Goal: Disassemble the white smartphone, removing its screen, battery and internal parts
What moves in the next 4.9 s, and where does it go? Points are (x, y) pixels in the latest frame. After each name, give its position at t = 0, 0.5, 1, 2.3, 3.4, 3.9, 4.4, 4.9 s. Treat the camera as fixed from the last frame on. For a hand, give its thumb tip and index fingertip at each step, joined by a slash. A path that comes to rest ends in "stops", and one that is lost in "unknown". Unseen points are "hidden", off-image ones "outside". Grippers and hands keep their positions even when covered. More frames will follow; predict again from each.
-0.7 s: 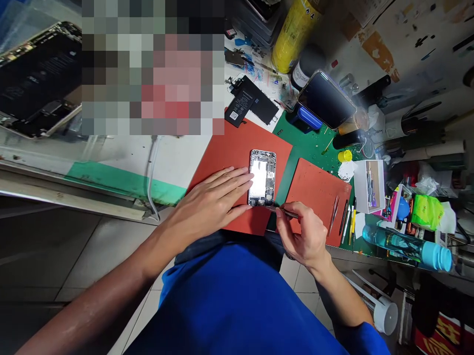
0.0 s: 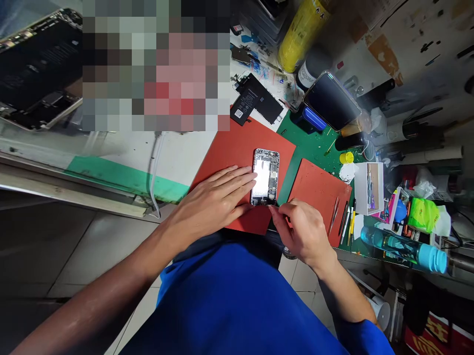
silver precision screwdriver with red cap: (283, 213) (281, 212) (278, 209) (287, 208) (317, 222) stops
left hand: (247, 201)/(260, 181) (247, 200)/(260, 181) (247, 200)/(260, 181) (251, 203)/(260, 180) (313, 189)/(304, 194) (321, 186)/(313, 187) (322, 185)/(317, 188) (326, 189)/(323, 192)
right hand: (276, 210)/(275, 219) (275, 212)/(273, 218) (275, 213)/(273, 216) (282, 210)/(286, 209) (322, 219)/(323, 223) (315, 222)/(322, 224) stops

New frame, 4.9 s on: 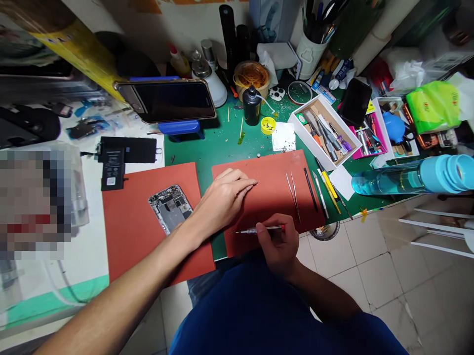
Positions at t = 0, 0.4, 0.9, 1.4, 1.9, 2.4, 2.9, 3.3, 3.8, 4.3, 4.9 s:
silver precision screwdriver with red cap: (261, 229) (258, 230) (195, 249) (190, 251) (174, 260) (169, 257) (171, 259) (170, 252) (170, 256) (190, 244) (241, 226)
left hand: (250, 185)/(260, 185) (178, 205)/(193, 200) (173, 261)/(162, 233) (171, 258)/(165, 232) (171, 256)/(164, 232) (175, 257)/(166, 235) (172, 257)/(167, 236) (172, 257)/(166, 234) (171, 257)/(164, 234) (170, 260)/(166, 237) (193, 241)/(206, 240)
right hand: (259, 227)/(266, 225) (257, 229)/(266, 225) (198, 249)/(189, 251) (195, 251)/(183, 253) (176, 259)/(170, 275) (172, 264)/(168, 277) (172, 264)/(167, 273) (171, 261)/(164, 269) (171, 263)/(164, 268) (189, 242)/(193, 239) (242, 218)/(259, 214)

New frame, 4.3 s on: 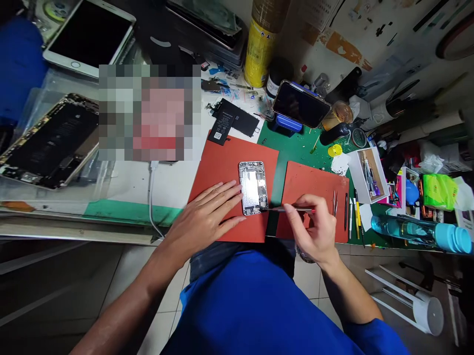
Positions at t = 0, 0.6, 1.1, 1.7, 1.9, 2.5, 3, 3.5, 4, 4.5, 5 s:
silver precision screwdriver with red cap: (289, 209) (312, 212) (314, 223) (319, 223) (319, 223) (318, 223) (316, 222) (287, 218) (278, 217) (272, 218) (254, 214)
left hand: (242, 217)/(247, 197) (285, 208)/(283, 212) (320, 185)/(313, 187) (312, 181)/(306, 186) (313, 181)/(309, 186) (305, 183)/(310, 185) (261, 186)/(270, 179) (246, 215)/(254, 195) (244, 215)/(251, 195) (241, 213)/(251, 196) (234, 214)/(251, 194)
right hand: (287, 208)/(294, 206) (323, 207)/(322, 210) (318, 218)/(318, 220) (319, 219)/(322, 222) (320, 218)/(322, 221) (319, 218)/(322, 221) (316, 221)/(322, 220) (283, 219)/(286, 219) (273, 218)/(274, 218) (267, 220)/(262, 222) (259, 215)/(258, 225)

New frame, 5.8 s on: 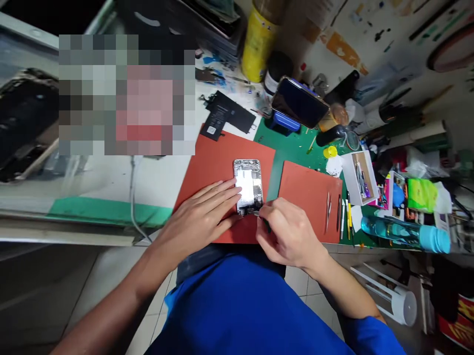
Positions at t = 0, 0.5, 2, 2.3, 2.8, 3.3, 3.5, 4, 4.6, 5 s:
silver precision screwdriver with red cap: (263, 216) (263, 217) (312, 212) (316, 216) (316, 217) (315, 217) (316, 216) (313, 220) (274, 213) (283, 213)
left hand: (232, 213)/(245, 194) (234, 213)/(244, 196) (304, 202)/(296, 205) (311, 190)/(303, 193) (310, 183)/(303, 185) (307, 185)/(306, 187) (308, 186)/(308, 188) (248, 190)/(257, 187) (231, 218)/(243, 213) (229, 217)/(245, 212)
right hand: (260, 220)/(257, 224) (260, 222)/(256, 221) (321, 208)/(322, 214) (322, 213)/(323, 218) (320, 215)/(322, 219) (320, 214)/(322, 219) (320, 214)/(322, 218) (312, 220)/(322, 219) (272, 215)/(275, 215) (283, 214)/(289, 210)

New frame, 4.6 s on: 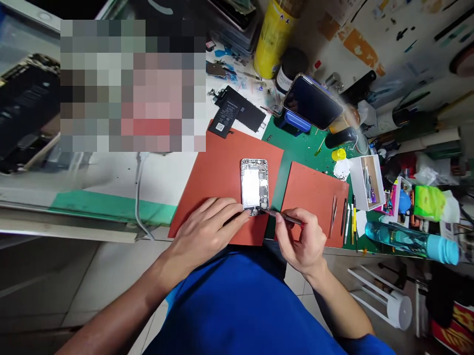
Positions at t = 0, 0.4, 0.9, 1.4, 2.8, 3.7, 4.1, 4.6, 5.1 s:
silver precision screwdriver with red cap: (283, 216) (292, 216) (282, 213) (278, 216) (271, 217) (294, 209) (300, 214) (312, 226) (319, 229)
left hand: (236, 218)/(249, 214) (235, 217)/(251, 213) (235, 218)/(250, 213) (233, 217)/(249, 213) (236, 218)/(247, 214) (243, 218)/(252, 211) (272, 214)/(273, 218) (311, 187)/(306, 188) (314, 186)/(306, 185)
right hand: (280, 218)/(283, 218) (292, 217)/(298, 215) (280, 216)/(282, 214) (275, 218)/(275, 215) (266, 219)/(261, 221) (300, 205)/(308, 208) (311, 207)/(311, 210) (317, 222)/(320, 227) (320, 224)/(321, 228)

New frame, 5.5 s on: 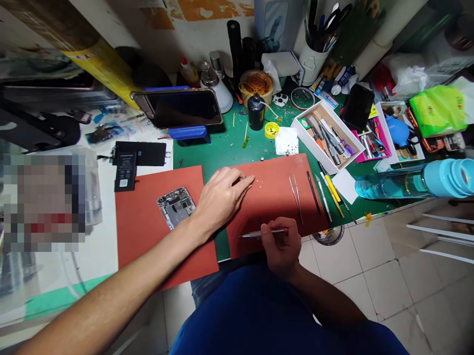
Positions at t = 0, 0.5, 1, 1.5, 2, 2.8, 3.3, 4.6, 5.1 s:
silver precision screwdriver with red cap: (266, 233) (262, 232) (263, 231) (192, 264) (175, 261) (157, 264) (147, 266) (155, 262) (210, 229)
left hand: (250, 186)/(254, 180) (248, 190)/(257, 184) (146, 226)/(158, 218) (181, 257)/(166, 231) (178, 255)/(171, 232) (175, 254)/(172, 233) (175, 254)/(176, 233) (176, 254)/(173, 233) (165, 256)/(167, 239)
right hand: (263, 227)/(268, 230) (263, 227)/(274, 226) (264, 225)/(275, 225) (199, 264)/(173, 268) (177, 263)/(163, 267) (160, 263)/(152, 280) (154, 271)/(141, 280) (161, 265)/(143, 267) (203, 224)/(228, 216)

